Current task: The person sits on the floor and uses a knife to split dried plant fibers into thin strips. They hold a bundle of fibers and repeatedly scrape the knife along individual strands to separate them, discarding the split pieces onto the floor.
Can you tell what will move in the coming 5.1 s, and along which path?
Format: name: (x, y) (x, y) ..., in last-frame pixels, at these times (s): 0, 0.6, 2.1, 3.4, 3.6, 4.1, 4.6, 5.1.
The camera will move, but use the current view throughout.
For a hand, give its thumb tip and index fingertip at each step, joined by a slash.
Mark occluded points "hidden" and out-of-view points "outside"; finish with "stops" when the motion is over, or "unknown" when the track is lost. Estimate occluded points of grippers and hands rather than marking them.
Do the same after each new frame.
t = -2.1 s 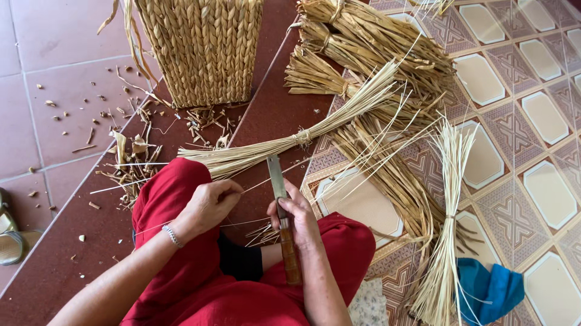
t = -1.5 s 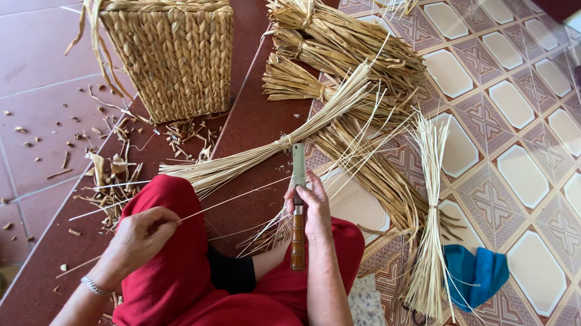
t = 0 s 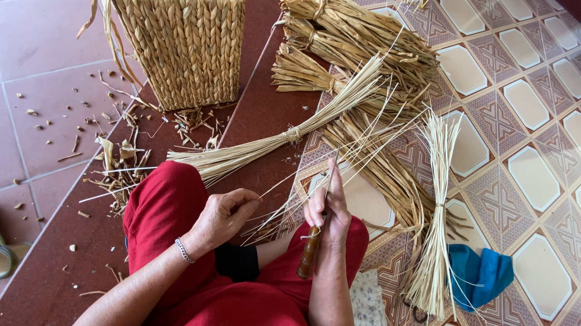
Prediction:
knife with wooden handle: (318, 222) (313, 217) (314, 216) (298, 213) (298, 215) (299, 214) (317, 211) (291, 233)
thin pale fiber strip: (289, 177) (291, 180) (281, 177) (179, 194) (179, 193) (220, 181) (211, 147) (216, 87)
left hand: (257, 205)/(259, 200) (266, 195)/(266, 191) (253, 198)/(254, 195) (205, 192)/(208, 181) (202, 192)/(205, 182) (237, 179)/(239, 168) (264, 180)/(268, 164) (258, 135)/(266, 128)
right hand: (332, 197)/(331, 158) (315, 199)/(320, 171) (316, 201)/(333, 166) (302, 195)/(295, 163) (301, 194)/(297, 162) (302, 195)/(296, 156) (328, 188)/(317, 156) (303, 215)/(277, 184)

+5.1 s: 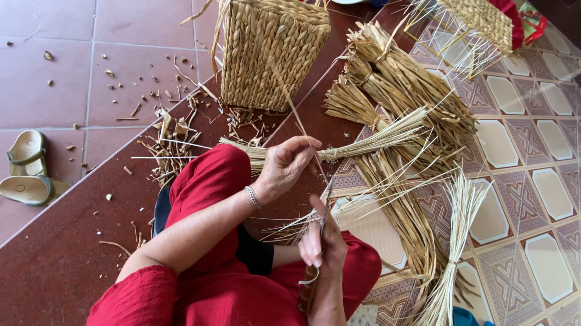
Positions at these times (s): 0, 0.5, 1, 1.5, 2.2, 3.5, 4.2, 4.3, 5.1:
knife with wooden handle: (317, 245) (345, 225) (334, 227) (335, 230) (326, 229) (348, 233) (351, 224) (371, 229) (336, 229)
thin pale fiber strip: (290, 101) (432, 113) (434, 149) (413, 138) (425, 125) (355, 179) (352, 186) (351, 182) (339, 201)
left hand: (312, 150)/(320, 146) (323, 181)/(332, 174) (322, 195)/(329, 187) (326, 195)/(333, 192) (318, 198)/(319, 198) (299, 210)/(303, 208) (294, 219)/(300, 217) (291, 218)/(296, 216) (291, 220)/(296, 218)
right hand: (332, 231)/(313, 198) (349, 214)/(382, 175) (336, 215)/(354, 183) (341, 219)/(353, 186) (328, 215)/(335, 189) (357, 218)/(376, 194) (360, 208)/(373, 191) (379, 215)/(393, 197) (339, 212)/(353, 191)

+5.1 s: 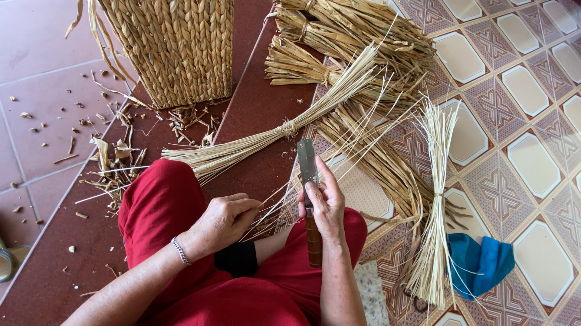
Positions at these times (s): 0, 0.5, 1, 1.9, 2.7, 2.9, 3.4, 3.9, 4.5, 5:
knife with wooden handle: (310, 203) (324, 212) (314, 210) (348, 199) (294, 218) (302, 214) (299, 215) (307, 209) (320, 203) (333, 198)
thin pale fiber strip: (304, 174) (310, 170) (303, 177) (322, 174) (331, 170) (331, 168) (331, 168) (321, 175) (306, 181) (287, 186)
left hand: (256, 211)/(262, 207) (253, 210)/(257, 206) (240, 212)/(241, 204) (243, 210)/(247, 205) (250, 208)/(254, 210) (242, 211)/(246, 214) (238, 214)/(242, 217) (227, 219)/(233, 224) (207, 225)/(213, 229) (171, 228)/(178, 226)
right hand: (309, 184)/(318, 158) (331, 190)/(336, 160) (320, 190)/(318, 168) (356, 180)/(355, 155) (292, 201)/(290, 190) (299, 196)/(297, 185) (295, 197)/(294, 184) (305, 192)/(306, 180) (321, 185)/(321, 175) (334, 179)/(334, 170)

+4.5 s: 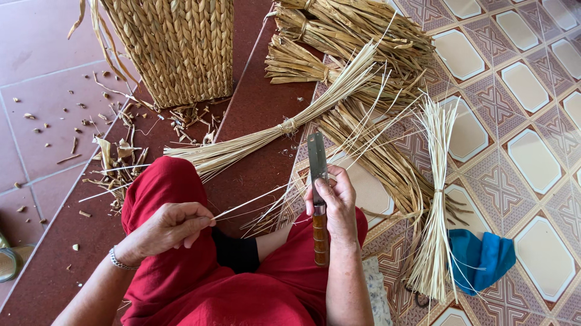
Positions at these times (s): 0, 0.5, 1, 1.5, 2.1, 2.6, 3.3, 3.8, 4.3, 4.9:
knife with wooden handle: (319, 199) (331, 194) (344, 187) (355, 182) (377, 189) (347, 200) (342, 197) (341, 196) (338, 197) (328, 203)
thin pale fiber strip: (304, 177) (285, 183) (268, 180) (235, 178) (191, 88) hidden hidden hidden hidden hidden
thin pale fiber strip: hidden hidden hidden hidden hidden hidden hidden hidden (194, 146) (131, 158)
left hand: (207, 222)/(213, 227) (172, 226)/(178, 224) (138, 221)/(146, 213) (105, 214)/(112, 207) (97, 172)/(99, 170) (277, 192)/(278, 191) (240, 166)/(234, 162) (238, 158)/(233, 158) (205, 158)/(195, 156) (19, 209)/(22, 191)
right hand: (320, 181)/(319, 171) (332, 174)/(332, 166) (346, 166)/(347, 159) (360, 161)/(360, 154) (394, 174)/(392, 172) (362, 184)/(359, 177) (349, 180)/(348, 171) (346, 180)/(347, 171) (344, 180)/(345, 172) (337, 182)/(334, 177)

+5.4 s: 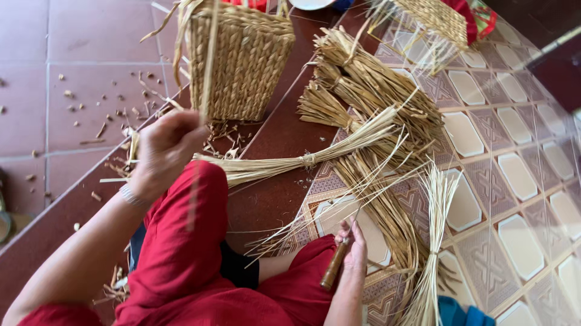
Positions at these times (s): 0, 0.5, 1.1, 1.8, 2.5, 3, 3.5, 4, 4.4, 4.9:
knife with wooden handle: (343, 246) (308, 259) (317, 238) (327, 243) (341, 237) (316, 242) (339, 243) (304, 270) (306, 259) (313, 258)
thin pale fiber strip: (205, 100) (156, 125) (204, 191) (246, 205) (297, 209) (305, 215) (333, 166) (178, 108) (183, 162) (176, 184)
left hand: (204, 131)/(205, 123) (246, 152)/(241, 154) (277, 220)/(279, 217) (262, 207)/(264, 201) (256, 213)/(255, 210) (270, 219)/(267, 216) (250, 187)/(252, 181) (224, 141)/(219, 141) (242, 187)/(240, 191) (283, 235)/(280, 229)
right hand: (356, 224)/(352, 219) (330, 231)/(315, 203) (324, 219)/(324, 195) (333, 224)/(332, 199) (347, 221)/(346, 205) (316, 229)/(315, 221) (352, 229)/(351, 199) (318, 249)/(307, 224) (323, 245)/(309, 214) (331, 242)/(307, 220)

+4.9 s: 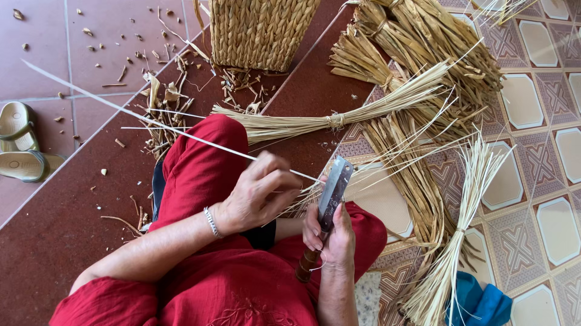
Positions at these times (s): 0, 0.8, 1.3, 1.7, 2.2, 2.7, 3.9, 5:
thin pale fiber strip: (177, 132) (183, 141) (184, 142) (182, 141) (181, 142) (181, 145) (180, 145) (179, 138)
left hand: (293, 195)/(289, 188) (310, 185)/(307, 183) stops
right hand: (346, 206)/(322, 180) (347, 212)/(320, 183) (346, 211)/(319, 183) (345, 211)/(318, 182) (345, 210)/(318, 181) (342, 209)/(316, 184) (345, 211)/(316, 187) (339, 201)/(306, 201)

